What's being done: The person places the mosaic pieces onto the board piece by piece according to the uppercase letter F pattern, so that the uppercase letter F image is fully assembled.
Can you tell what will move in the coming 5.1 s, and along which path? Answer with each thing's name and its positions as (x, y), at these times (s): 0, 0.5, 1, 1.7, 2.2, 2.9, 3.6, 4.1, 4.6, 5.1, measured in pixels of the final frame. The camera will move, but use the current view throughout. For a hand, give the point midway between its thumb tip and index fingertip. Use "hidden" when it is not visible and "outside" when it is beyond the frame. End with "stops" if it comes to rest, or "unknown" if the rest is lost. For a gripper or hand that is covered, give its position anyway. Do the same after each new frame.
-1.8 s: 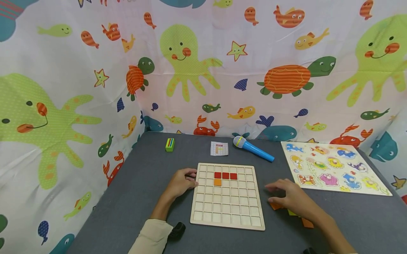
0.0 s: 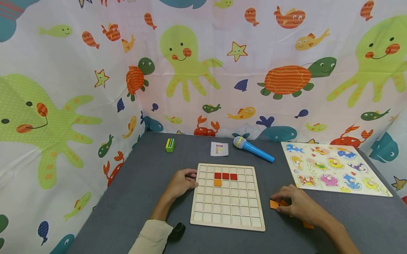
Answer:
orange square mosaic tile: (274, 205) (273, 203) (269, 200) (253, 193) (242, 191) (227, 189) (219, 190) stops
right hand: (272, 204) (271, 202) (267, 198) (251, 191) (241, 189) (227, 188) (219, 190) (219, 190) (219, 190) (227, 187)

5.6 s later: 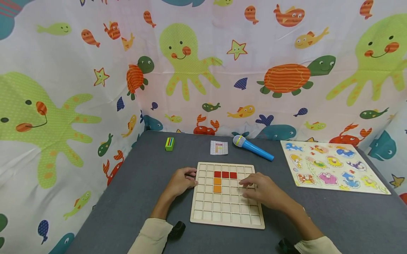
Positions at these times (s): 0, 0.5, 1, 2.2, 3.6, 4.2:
orange square mosaic tile: (283, 202) (283, 202) (283, 202) (282, 204) (257, 195) (244, 195)
right hand: (242, 188) (261, 191) (274, 198) (280, 203) (254, 195) (242, 195)

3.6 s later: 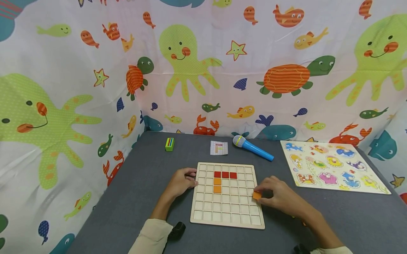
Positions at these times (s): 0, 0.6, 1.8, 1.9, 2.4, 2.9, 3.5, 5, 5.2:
orange square mosaic tile: (257, 195) (243, 195) (223, 196) (221, 196) (218, 196) stops
right hand: (254, 195) (242, 195) (222, 195) (221, 195) (217, 196) (218, 195) (219, 195) (274, 202) (281, 204)

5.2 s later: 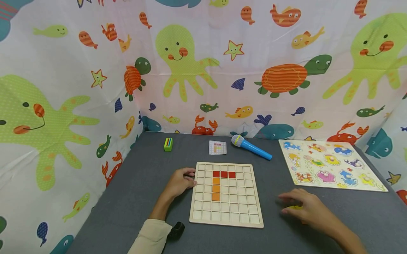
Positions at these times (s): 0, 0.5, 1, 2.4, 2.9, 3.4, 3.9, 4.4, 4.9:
orange square mosaic tile: (305, 220) (305, 220) (305, 219) (293, 213) (278, 211) (265, 208) (248, 207) (235, 204) (225, 205)
right hand: (279, 203) (295, 209) (304, 213) (291, 213) (276, 210) (262, 208) (247, 206) (232, 203) (224, 205)

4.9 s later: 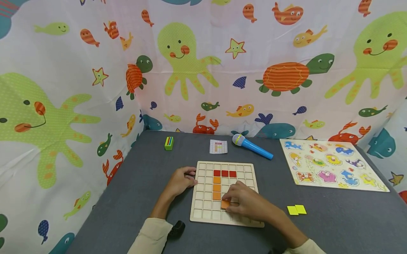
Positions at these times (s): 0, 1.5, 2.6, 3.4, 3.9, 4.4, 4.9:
orange square mosaic tile: (225, 205) (217, 205) stops
right hand: (224, 204) (217, 204) (244, 200) (270, 204) (285, 206) (290, 208) (290, 209)

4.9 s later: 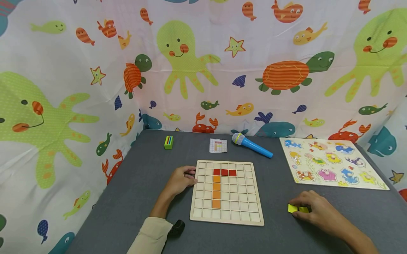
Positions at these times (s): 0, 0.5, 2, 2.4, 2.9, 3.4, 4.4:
yellow square mosaic tile: (293, 208) (287, 206) (246, 197) (239, 193) (232, 189) (226, 187) (224, 186)
right hand: (290, 208) (284, 207) (245, 197) (238, 193) (231, 189) (227, 186) (225, 185)

